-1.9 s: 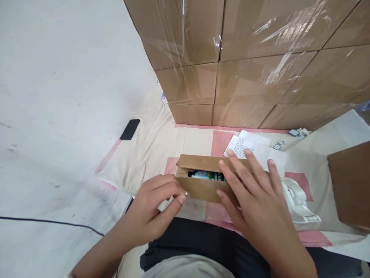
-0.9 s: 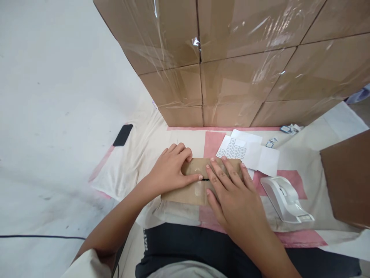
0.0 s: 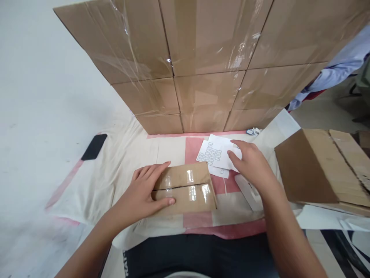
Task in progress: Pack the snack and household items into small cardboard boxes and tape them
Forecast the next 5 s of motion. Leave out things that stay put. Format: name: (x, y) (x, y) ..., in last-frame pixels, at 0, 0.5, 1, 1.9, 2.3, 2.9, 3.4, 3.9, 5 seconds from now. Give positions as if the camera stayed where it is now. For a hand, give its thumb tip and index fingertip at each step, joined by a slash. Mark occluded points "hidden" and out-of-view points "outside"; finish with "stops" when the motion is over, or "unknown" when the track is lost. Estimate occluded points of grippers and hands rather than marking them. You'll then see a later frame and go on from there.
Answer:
small cardboard box (green item inside): (182, 188) (170, 191) (168, 203) (168, 203) (168, 203) (168, 203) (168, 203) (174, 192) (173, 195)
white sheet of label stickers: (219, 153) (216, 158) (215, 157) (217, 161) (216, 159) (210, 153) (214, 153) (223, 156) (223, 156)
small label sticker: hidden hidden hidden hidden hidden hidden hidden (207, 185) (198, 191)
left hand: (172, 197)/(170, 165) (162, 198)/(160, 167) (212, 175)/(208, 158) (221, 168)/(216, 172) (222, 173)/(215, 172) (217, 167)/(213, 169) (212, 164)/(206, 167) (182, 177)/(177, 164) (181, 183)/(174, 175)
right hand: (228, 152)/(227, 144) (225, 152)/(222, 147) (225, 164)/(218, 154) (226, 171)/(228, 155) (227, 171)/(227, 155) (226, 172)/(227, 156) (224, 154)/(224, 160) (208, 184)/(206, 188) (196, 188)/(205, 183)

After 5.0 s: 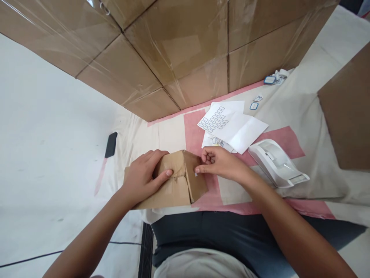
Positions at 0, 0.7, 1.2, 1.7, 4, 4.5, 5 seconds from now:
small cardboard box (green item inside): (171, 180) (164, 185) (265, 237) hidden hidden hidden hidden
small cardboard box (for tissue pack): hidden hidden hidden hidden hidden (55, 93) (83, 154)
purple tissue pack: hidden hidden hidden hidden (124, 96) (122, 105) (120, 115)
left hand: (171, 168)/(168, 159) (169, 169)/(168, 160) (139, 169)/(146, 153) (178, 173)/(179, 166) (134, 100)/(132, 101) unknown
right hand: (193, 170)/(206, 162) (195, 213)/(181, 148) outside unknown

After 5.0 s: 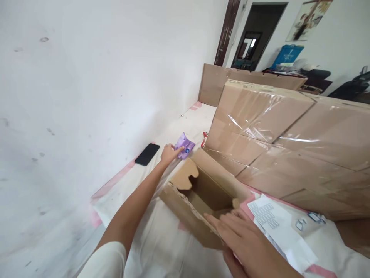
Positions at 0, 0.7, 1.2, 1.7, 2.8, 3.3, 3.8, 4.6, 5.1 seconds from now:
small cardboard box (for tissue pack): (203, 197) (240, 233) (256, 239) (256, 239) (243, 242) (242, 246) (243, 252) (249, 249) (239, 245)
purple tissue pack: (184, 145) (193, 152) (186, 156) (247, 238) (216, 218) (214, 224) (234, 243) hidden hidden
left hand: (180, 147)/(175, 143) (194, 162)/(195, 147) (173, 151)/(176, 149) unknown
right hand: (229, 238)/(202, 218) outside/(239, 266) outside/(260, 244) (253, 253)/(236, 225) (220, 225)/(217, 206) (219, 227)/(211, 203) outside/(274, 259) (283, 273)/(272, 255) outside

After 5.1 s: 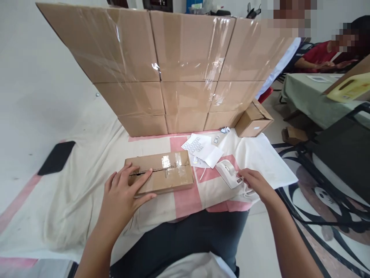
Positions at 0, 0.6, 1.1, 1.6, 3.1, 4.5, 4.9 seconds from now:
strip of clear tape: hidden hidden (234, 172) (236, 177) (193, 229) (150, 177) (147, 175)
left hand: (153, 191)/(149, 171) (151, 188)/(148, 171) (149, 186)/(148, 170) (149, 187)/(148, 171) (193, 245)/(195, 226) (152, 169)/(149, 149) (149, 176)/(141, 150)
right hand: (238, 172)/(238, 178) (235, 172)/(240, 178) (233, 173)/(239, 178) (235, 177)/(245, 183) (193, 227)/(209, 250) (170, 169)/(164, 155) (169, 168)/(163, 156)

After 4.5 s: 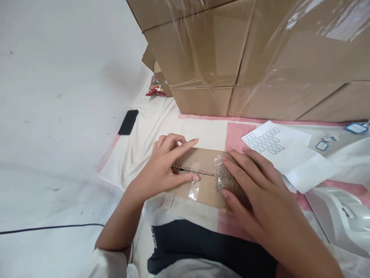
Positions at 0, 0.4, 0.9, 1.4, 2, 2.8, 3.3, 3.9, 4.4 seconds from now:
white sheet of label stickers: (286, 153) (286, 153) (271, 145) (278, 133) (292, 145) (319, 161) (297, 156) stops
small cardboard box (for tissue pack): (208, 176) (205, 177) (208, 180) (215, 181) (215, 181) (215, 181) (215, 181) (220, 183) (220, 183)
strip of clear tape: (195, 184) (192, 178) (189, 177) hidden hidden hidden hidden hidden hidden
small label sticker: hidden hidden hidden hidden hidden hidden (329, 198) (252, 200) (248, 201)
left hand: (200, 175)/(200, 144) (195, 181)/(190, 142) (187, 177)/(181, 143) (254, 159)/(241, 116) (288, 133)/(320, 97) (354, 165)/(324, 163) (332, 196)/(312, 189) (246, 168)/(230, 160) (248, 173)/(231, 161)
right hand: (227, 187)/(221, 160) (226, 186)/(220, 163) (274, 162)/(290, 147) (294, 159)/(324, 135) (317, 165)/(309, 162) (343, 181)/(335, 174) (337, 194)/(320, 204) (257, 199)/(257, 205) (250, 199)/(253, 202)

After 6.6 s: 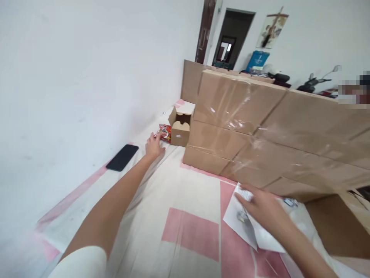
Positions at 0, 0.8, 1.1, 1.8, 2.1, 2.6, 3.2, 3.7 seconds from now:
white sheet of label stickers: (254, 216) (253, 205) stops
small cardboard box (for snack bag): (180, 125) (160, 126) (170, 209) (201, 263) (208, 239) (223, 225) (227, 237) (222, 232)
red snack bag: (165, 133) (125, 127) (82, 138) (196, 273) (217, 234) (221, 226) (223, 232) hidden
left hand: (163, 149)/(156, 135) (133, 132)/(131, 131) (83, 157)/(87, 151) (172, 252)/(168, 234) (189, 231)/(199, 221) (190, 234)/(205, 221) (200, 220)/(199, 183) (195, 228)/(208, 215)
right hand: (255, 198)/(260, 199) (164, 142)/(164, 144) (214, 225)/(188, 221) outside/(223, 275) (245, 272)/(223, 264) (251, 267)/(237, 262) (255, 261)/(245, 238) (253, 241)/(258, 216)

